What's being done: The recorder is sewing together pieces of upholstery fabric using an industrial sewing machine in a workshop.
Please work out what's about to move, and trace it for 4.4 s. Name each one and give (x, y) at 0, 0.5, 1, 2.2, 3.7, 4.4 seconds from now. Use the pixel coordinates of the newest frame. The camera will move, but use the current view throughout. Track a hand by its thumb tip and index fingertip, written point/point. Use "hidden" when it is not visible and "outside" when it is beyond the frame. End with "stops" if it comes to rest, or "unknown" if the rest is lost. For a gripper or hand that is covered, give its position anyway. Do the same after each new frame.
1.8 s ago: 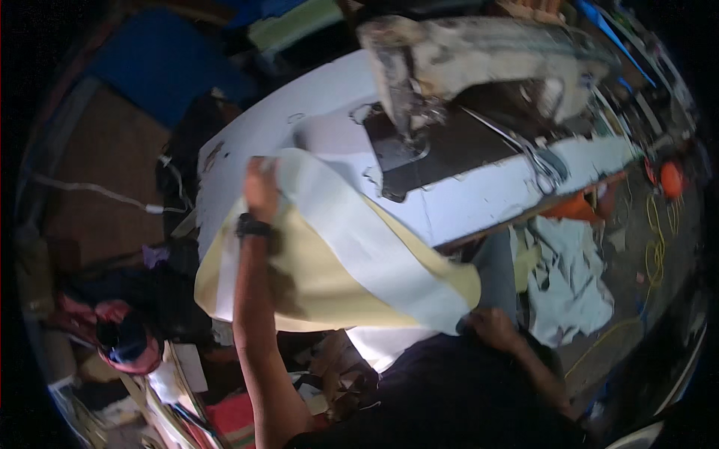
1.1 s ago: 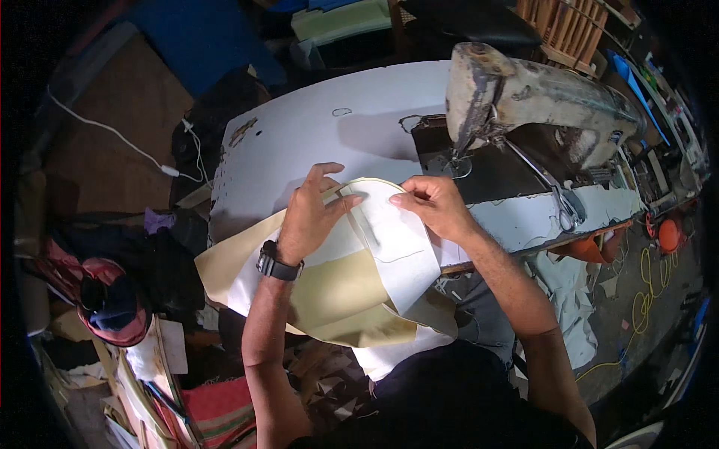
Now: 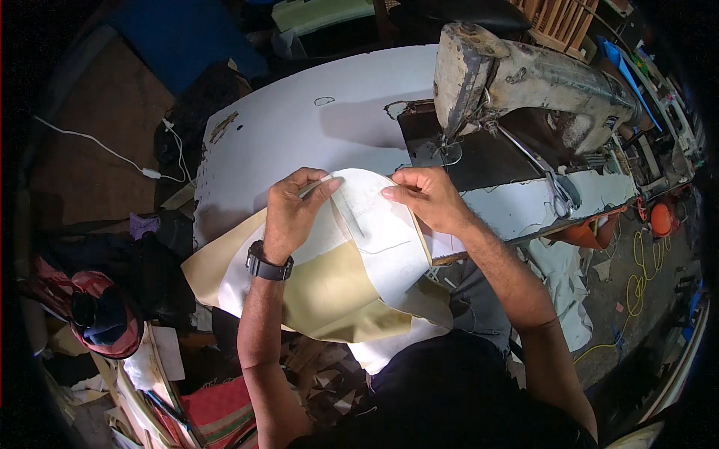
yellow and white upholstery fabric cover: (335, 267) (337, 281) (370, 308) (432, 296) (390, 250) (391, 245)
left hand: (336, 184)/(331, 182) (367, 205)/(358, 198) (409, 240)/(396, 228) (369, 348)/(349, 321) (246, 228)/(240, 225) (246, 225)/(239, 224)
right hand: (385, 197)/(389, 197) (377, 200)/(374, 194) (428, 222)/(421, 215) (657, 94)/(647, 74) (597, 168)/(596, 167) (596, 178)/(595, 180)

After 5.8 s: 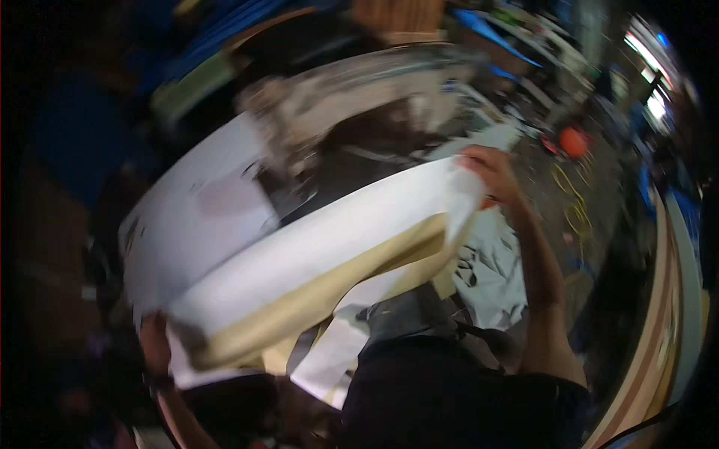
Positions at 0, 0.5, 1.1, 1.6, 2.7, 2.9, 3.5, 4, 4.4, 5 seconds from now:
yellow and white upholstery fabric cover: (326, 275) (311, 273) (278, 283) (225, 329) (326, 343) (282, 381) (242, 269) (233, 288) (227, 280) (221, 284)
left hand: (160, 318)/(161, 312) (116, 339)/(120, 339) (74, 352)/(69, 342) (67, 345)/(50, 327) (143, 447)/(134, 444) unknown
right hand: (464, 163)/(459, 160) (440, 168)/(435, 162) (418, 172)/(408, 163) (489, 192)/(487, 188) (503, 214)/(494, 207) (445, 285)/(437, 280) (397, 309)/(396, 310) (392, 328)/(392, 321) (333, 320)/(346, 319) (328, 262)/(337, 253)

